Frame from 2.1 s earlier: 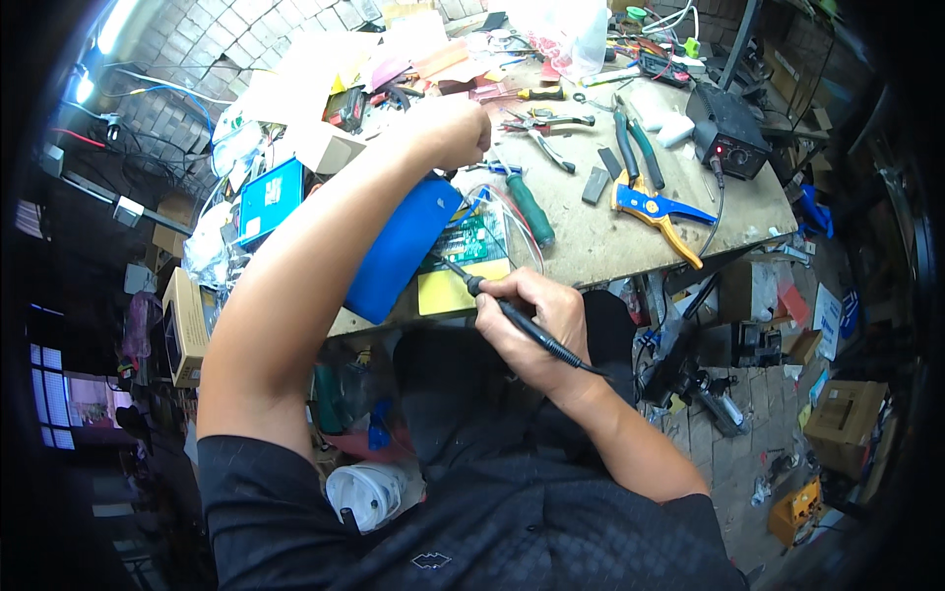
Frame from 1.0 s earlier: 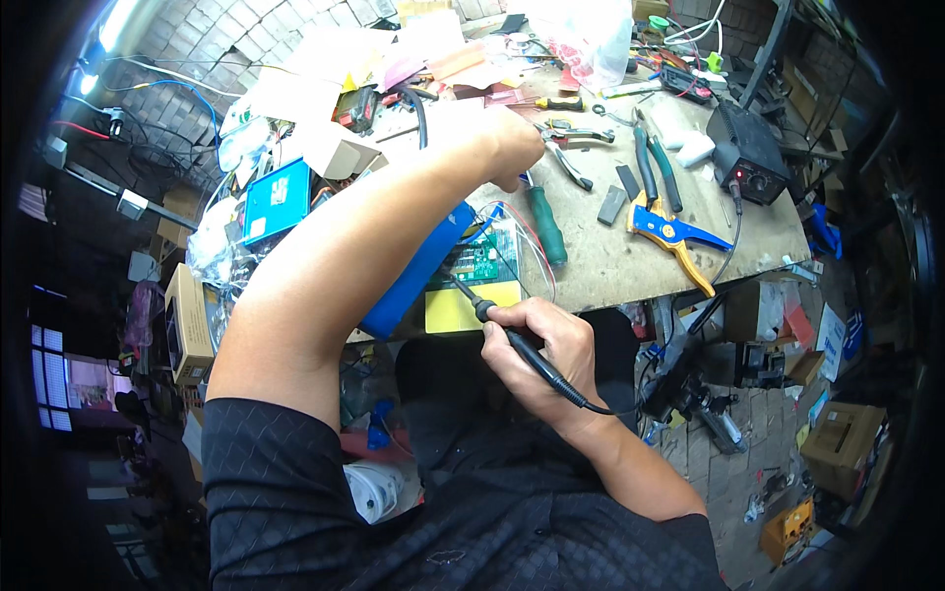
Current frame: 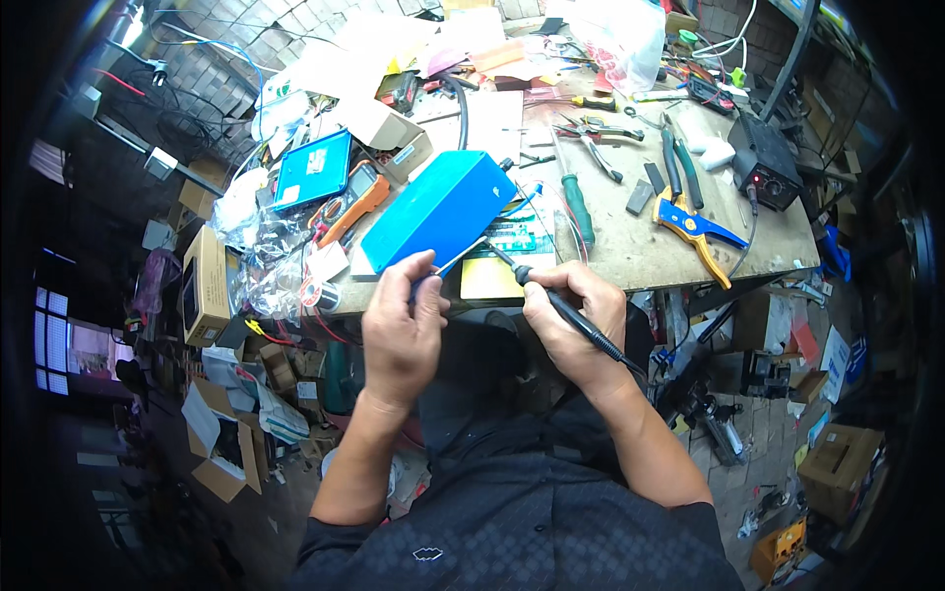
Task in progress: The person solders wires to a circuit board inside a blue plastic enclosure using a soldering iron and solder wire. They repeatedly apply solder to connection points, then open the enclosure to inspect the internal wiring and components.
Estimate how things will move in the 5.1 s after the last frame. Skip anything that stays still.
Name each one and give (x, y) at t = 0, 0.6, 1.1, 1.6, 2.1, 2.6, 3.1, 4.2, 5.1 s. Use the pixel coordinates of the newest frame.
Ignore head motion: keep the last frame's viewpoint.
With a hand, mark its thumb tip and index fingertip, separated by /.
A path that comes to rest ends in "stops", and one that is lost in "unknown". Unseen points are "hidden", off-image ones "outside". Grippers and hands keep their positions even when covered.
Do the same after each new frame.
black soldering iron: (563, 306) (563, 307) (562, 306) (563, 304) (562, 305) (559, 310) (564, 318) (554, 327) (552, 326)
small blue-handled screwdriver: (446, 267) (460, 271) (465, 271) (472, 272) (476, 272) (478, 273) (479, 272) hidden (479, 273)
left hand: (432, 277)/(426, 254) (458, 283)/(451, 267) (462, 287)/(461, 271) (468, 294)/(467, 274) (470, 301)/(468, 275) (471, 306)/(467, 273) (469, 308)/(467, 273) unknown

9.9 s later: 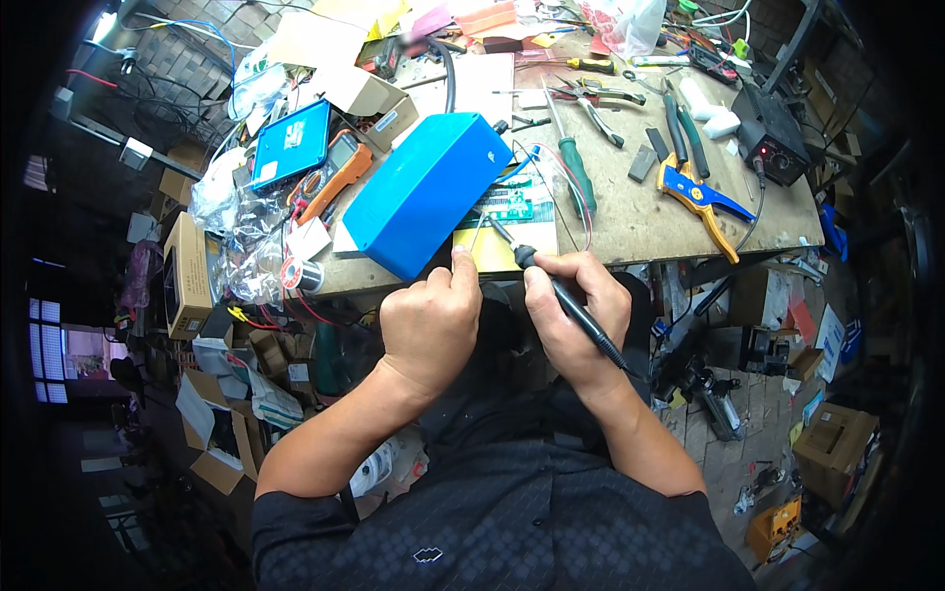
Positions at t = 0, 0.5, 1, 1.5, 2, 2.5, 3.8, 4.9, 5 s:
black soldering iron: (564, 297) (543, 292) (533, 288) (530, 285) (543, 286) (536, 289) (833, 333) (818, 242) (817, 240)
right hand: (529, 276)/(540, 263) (518, 277)/(531, 262) (509, 281)/(526, 265) (510, 282)/(527, 265) (518, 281)/(536, 265) (512, 284)/(528, 267) (709, 307)/(722, 300) (819, 244)/(818, 245) (819, 244)/(818, 246)

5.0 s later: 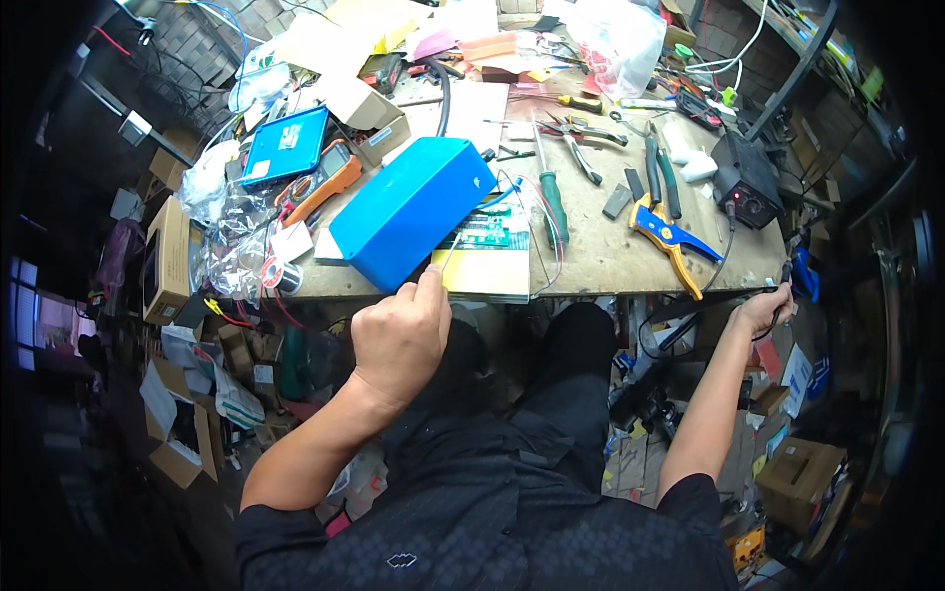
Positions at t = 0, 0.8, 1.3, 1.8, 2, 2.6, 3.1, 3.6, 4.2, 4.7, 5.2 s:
blue plastic enclosure box: (411, 211) (411, 211) (411, 211) (411, 211) (411, 211) (405, 208) (384, 219) (380, 223) (380, 223) (389, 226) (405, 213)
small blue-handled screwdriver: (444, 264) (418, 333) (403, 331) (312, 286) (313, 277) hidden hidden hidden hidden (320, 299) (320, 299)
left hand: (438, 293)/(431, 275) (423, 356)/(413, 347) (412, 359)/(404, 348) (338, 288)/(324, 278) (342, 280)/(308, 249) (388, 287)/(342, 222) (383, 303)/(326, 257) (385, 310)/(324, 272) (382, 310)/(320, 271) (379, 319)/(385, 338) (408, 306)/(414, 274)
right hand: (787, 285)/(786, 287) (780, 271)/(787, 286) (767, 282)/(765, 276) (700, 318)/(701, 303) (698, 324)/(701, 309) (567, 340)/(564, 325) (493, 206)/(493, 187) (473, 179)/(483, 171) (452, 197)/(457, 192) (461, 207)/(473, 199) (473, 202)/(482, 194)

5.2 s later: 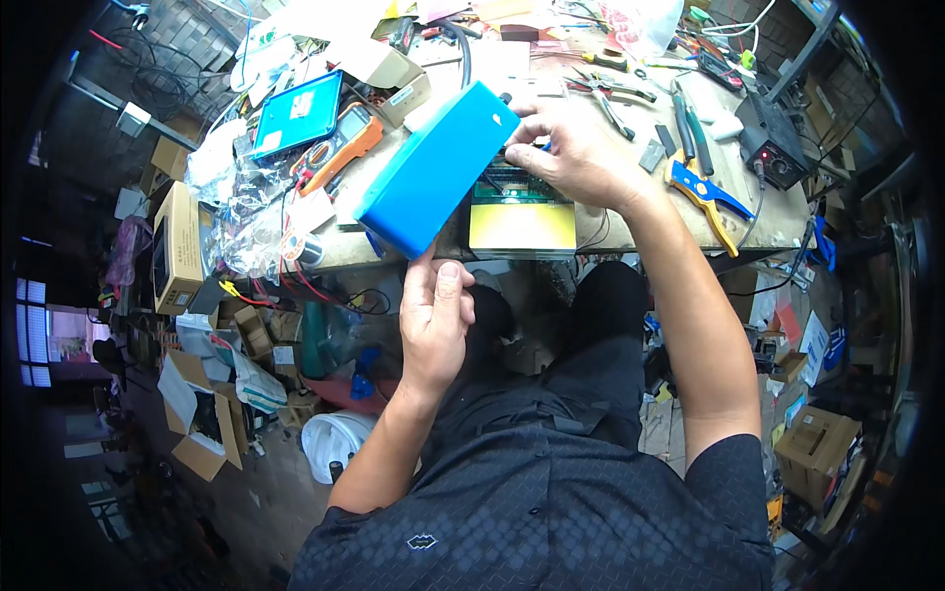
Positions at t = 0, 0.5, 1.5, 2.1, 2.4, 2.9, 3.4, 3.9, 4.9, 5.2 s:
black soldering iron: (808, 236) (808, 236) (808, 236) (808, 236) (808, 236) (808, 236) (808, 236) (808, 257) (800, 330) (651, 326)
blue plastic enclosure box: (437, 170) (441, 177) (426, 154) stops
left hand: (447, 267)/(448, 234) (501, 272)/(477, 239) (476, 185)/(496, 169) (488, 178)/(485, 176) (490, 179)/(490, 179) (490, 173)/(485, 179) (485, 164)/(485, 170) (475, 160)/(477, 150) (491, 167)/(502, 163) (491, 159)/(504, 151)
right hand: (510, 156)/(518, 148) (518, 170)/(520, 162) (510, 192)/(515, 183) (579, 180)/(583, 156) (596, 232)/(595, 216) (587, 262)/(586, 246) (587, 277)/(587, 262) (687, 260)/(687, 253) (788, 347)/(803, 306) (655, 343)/(637, 283)

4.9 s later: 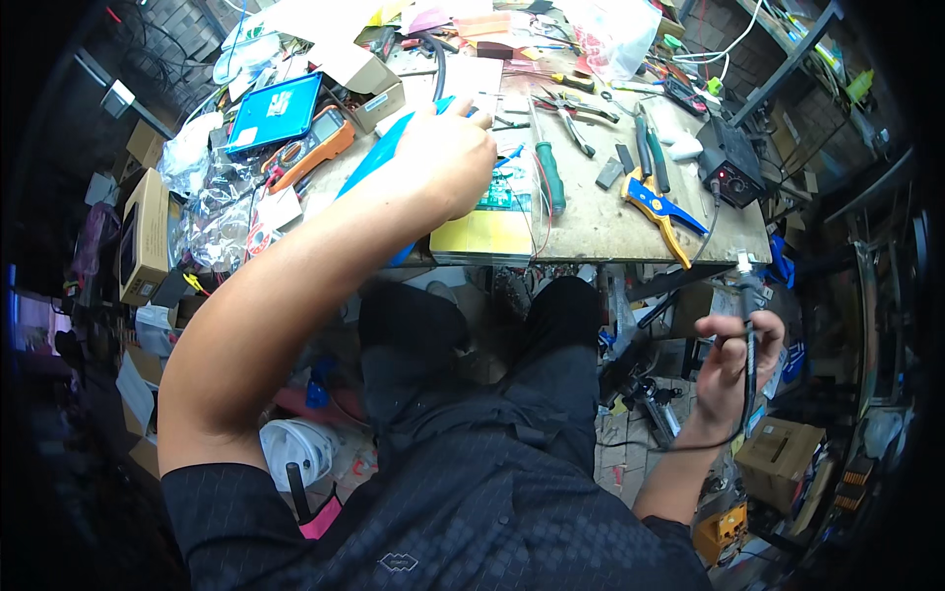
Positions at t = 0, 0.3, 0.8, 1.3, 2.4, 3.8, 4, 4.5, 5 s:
black soldering iron: (749, 328) (601, 323) (551, 287) (546, 278) (540, 278) (535, 285) (535, 285) (546, 292) (537, 286)
right hand: (738, 347)/(752, 309) (604, 340)/(587, 287) (525, 273)/(525, 245) (519, 264)/(516, 238) (511, 261)/(507, 239) (508, 269)/(505, 247) (507, 269)/(504, 247) (521, 276)/(517, 248) (510, 272)/(508, 248)

